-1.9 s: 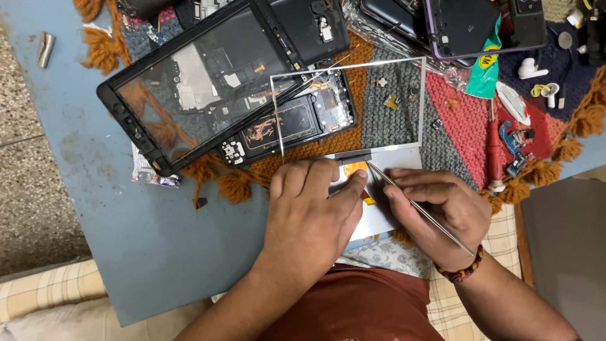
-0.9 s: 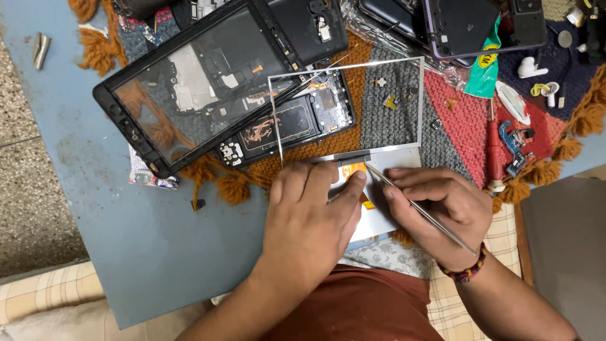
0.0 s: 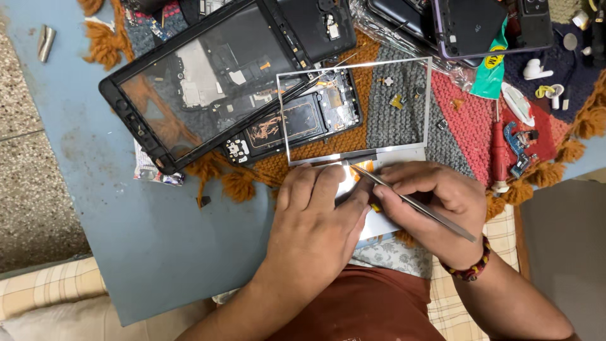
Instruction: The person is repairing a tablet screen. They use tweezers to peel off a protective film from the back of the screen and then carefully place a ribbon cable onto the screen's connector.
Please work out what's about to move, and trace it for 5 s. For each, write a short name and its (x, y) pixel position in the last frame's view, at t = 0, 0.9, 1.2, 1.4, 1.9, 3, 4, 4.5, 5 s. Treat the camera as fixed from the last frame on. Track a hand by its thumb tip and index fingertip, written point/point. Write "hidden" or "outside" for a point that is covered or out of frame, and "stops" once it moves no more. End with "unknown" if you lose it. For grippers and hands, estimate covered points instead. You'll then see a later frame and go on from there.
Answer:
metal tweezers: (414, 203) (411, 205) (410, 205) (409, 205) (407, 207) (402, 209) stops
right hand: (383, 194)/(398, 191) (378, 194)/(395, 192) (378, 193)/(394, 190) (376, 193)/(393, 191) (375, 193)/(392, 192) (371, 193)/(391, 196) stops

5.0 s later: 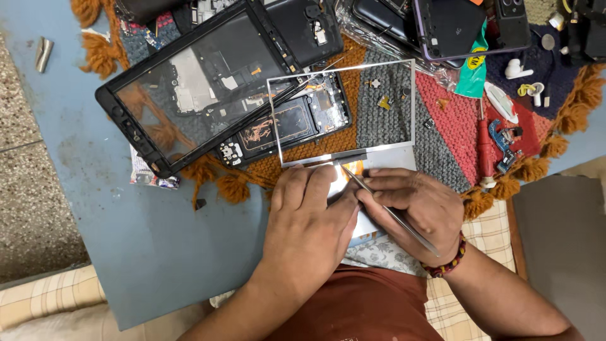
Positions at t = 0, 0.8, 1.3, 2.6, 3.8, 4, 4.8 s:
right hand: (358, 193)/(378, 196) (357, 195)/(382, 198) (358, 194)/(380, 193) (366, 194)/(382, 191) stops

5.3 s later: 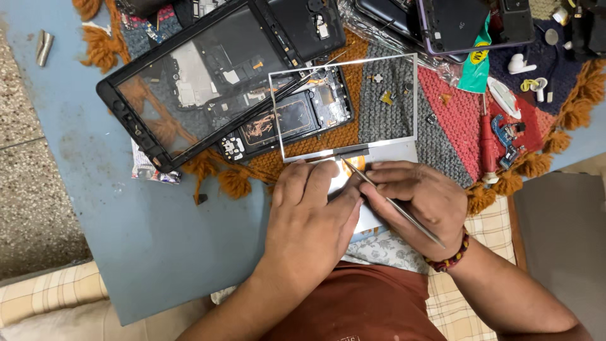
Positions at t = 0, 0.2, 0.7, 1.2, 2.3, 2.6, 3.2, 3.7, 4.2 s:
metal tweezers: (394, 203) (392, 207) (406, 202) (403, 197) (400, 197) (401, 199) (403, 195) (400, 197) (408, 196)
left hand: (357, 206)/(353, 189) (358, 207)/(354, 189) (357, 207)/(359, 179) (358, 206)/(356, 181) (358, 207)/(356, 185) (357, 207)/(356, 183) (358, 206)/(356, 186) (357, 207)/(356, 182) (359, 207)/(359, 178)

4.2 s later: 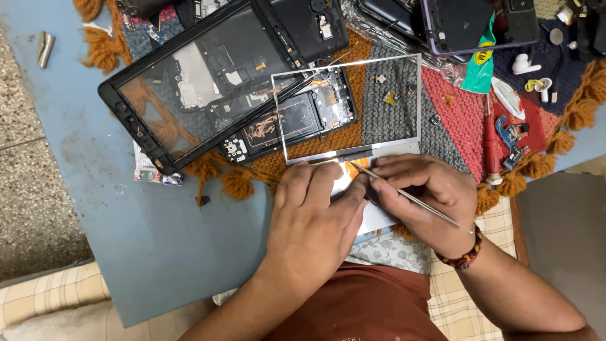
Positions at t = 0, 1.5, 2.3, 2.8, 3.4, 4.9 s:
metal tweezers: (411, 197) (403, 205) (403, 203) (402, 205) (418, 203) (419, 184)
right hand: (379, 188)/(392, 182) (370, 187)/(385, 186) (370, 190)/(386, 186) (365, 188)/(382, 186) (379, 192)/(391, 184) (375, 182)/(390, 176)

